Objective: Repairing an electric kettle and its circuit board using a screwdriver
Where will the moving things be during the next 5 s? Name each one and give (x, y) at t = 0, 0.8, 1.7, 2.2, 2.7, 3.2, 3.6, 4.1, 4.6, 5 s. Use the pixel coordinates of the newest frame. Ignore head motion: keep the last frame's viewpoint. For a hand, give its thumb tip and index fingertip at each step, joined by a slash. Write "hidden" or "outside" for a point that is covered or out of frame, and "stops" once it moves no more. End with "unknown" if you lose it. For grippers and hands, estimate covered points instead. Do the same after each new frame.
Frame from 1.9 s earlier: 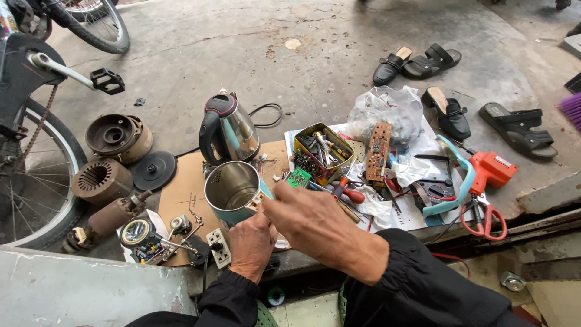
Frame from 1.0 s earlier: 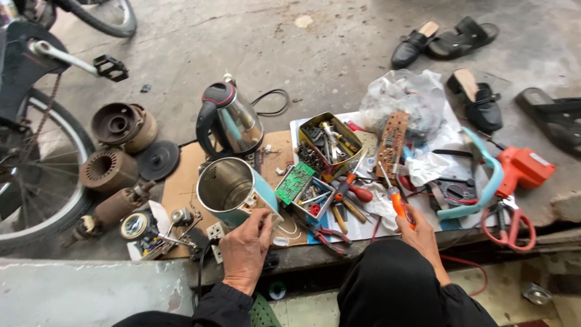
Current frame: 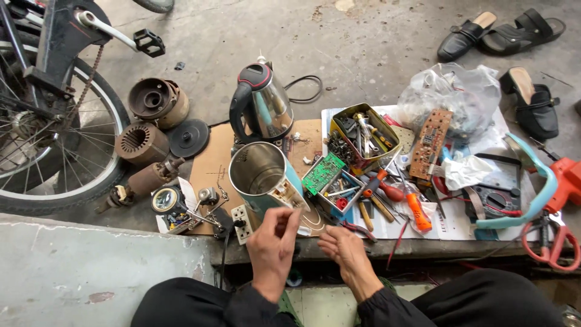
black kettle switch with wires: hidden hidden (335, 190) (303, 191) (299, 192) (293, 195) (292, 198) stops
left hand: (300, 215)/(294, 218) (288, 242)/(290, 252) (288, 245)/(291, 254) (286, 236)/(288, 243) (271, 207)/(273, 211) (278, 207)/(277, 213) (280, 206)/(284, 212) (273, 236)/(275, 238) (283, 248)/(289, 243) (283, 247)/(286, 247)
right hand: (327, 225)/(326, 227) (321, 216)/(320, 216) (317, 205)/(318, 200) (301, 206)/(303, 195) (293, 205)/(301, 196) (291, 207)/(294, 201) (303, 210)/(299, 205) (307, 208)/(301, 204) (296, 214)/(290, 207) (303, 211)/(297, 206)

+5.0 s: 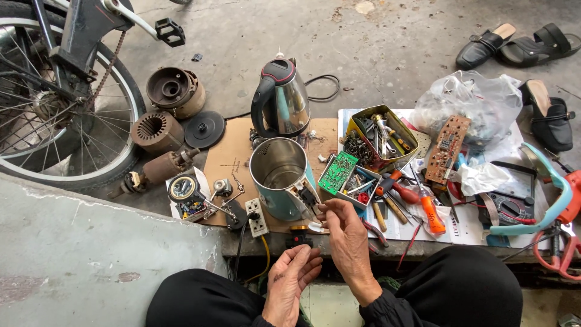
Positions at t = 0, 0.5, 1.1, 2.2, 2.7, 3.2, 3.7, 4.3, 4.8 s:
orange-handled screwdriver: (428, 207) (428, 207) (428, 207) (442, 207) (417, 299) (401, 299) (398, 299) (395, 296) (406, 272)
black kettle switch with wires: (308, 197) (306, 197) (303, 199) (363, 226) stops
left hand: (305, 246)/(307, 247) (303, 247)/(305, 246) (305, 244)/(303, 242) (326, 238)/(332, 238) (331, 232)/(344, 231) (324, 241)/(329, 242) (320, 244)/(328, 245) (330, 249)/(335, 250) (364, 214)/(369, 212)
right hand: (329, 211)/(323, 206) (322, 221)/(318, 207) (327, 218)/(320, 210) (443, 224)/(445, 224) (447, 323)/(427, 305) (429, 320)/(417, 301) (437, 324)/(422, 297) (424, 312)/(419, 290) (408, 280)/(400, 249)

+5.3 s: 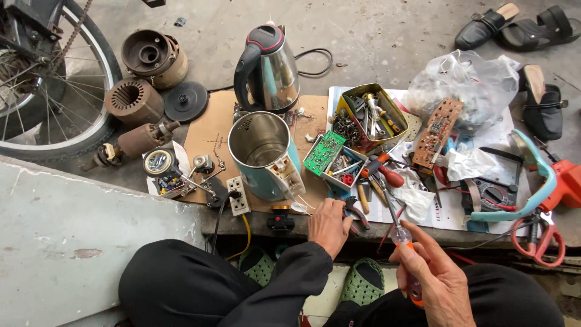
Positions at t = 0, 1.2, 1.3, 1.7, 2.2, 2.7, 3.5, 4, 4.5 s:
orange-handled screwdriver: (405, 245) (345, 235) (343, 235) (340, 242) (344, 243) (354, 236) (346, 225) (344, 222) (343, 220)
black kettle switch with wires: (349, 203) (291, 185) (290, 184) (287, 180) stops
left hand: (351, 217)/(343, 206) (292, 199)/(295, 198) (291, 198)/(295, 199) (288, 194)/(291, 202) (287, 190)/(270, 176) (288, 191)/(289, 178) stops
right hand: (404, 249)/(401, 222) (344, 236)/(340, 212) (341, 238)/(336, 213) (339, 246)/(334, 221) (342, 248)/(339, 224) (352, 244)/(346, 219) (342, 233)/(335, 214) (339, 228)/(337, 215) (341, 227)/(335, 212)

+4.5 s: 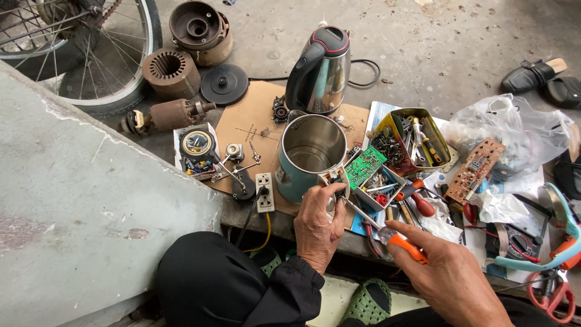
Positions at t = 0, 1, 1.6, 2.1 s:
orange-handled screwdriver: (396, 241) (398, 238) (397, 221) (395, 217)
left hand: (337, 202)/(342, 187) (340, 203)/(345, 188) (340, 202)/(345, 188) (344, 201)/(315, 172)
right hand: (395, 248)/(385, 230) (395, 246)/(387, 221) (401, 234)/(406, 214) (396, 235)/(413, 211)

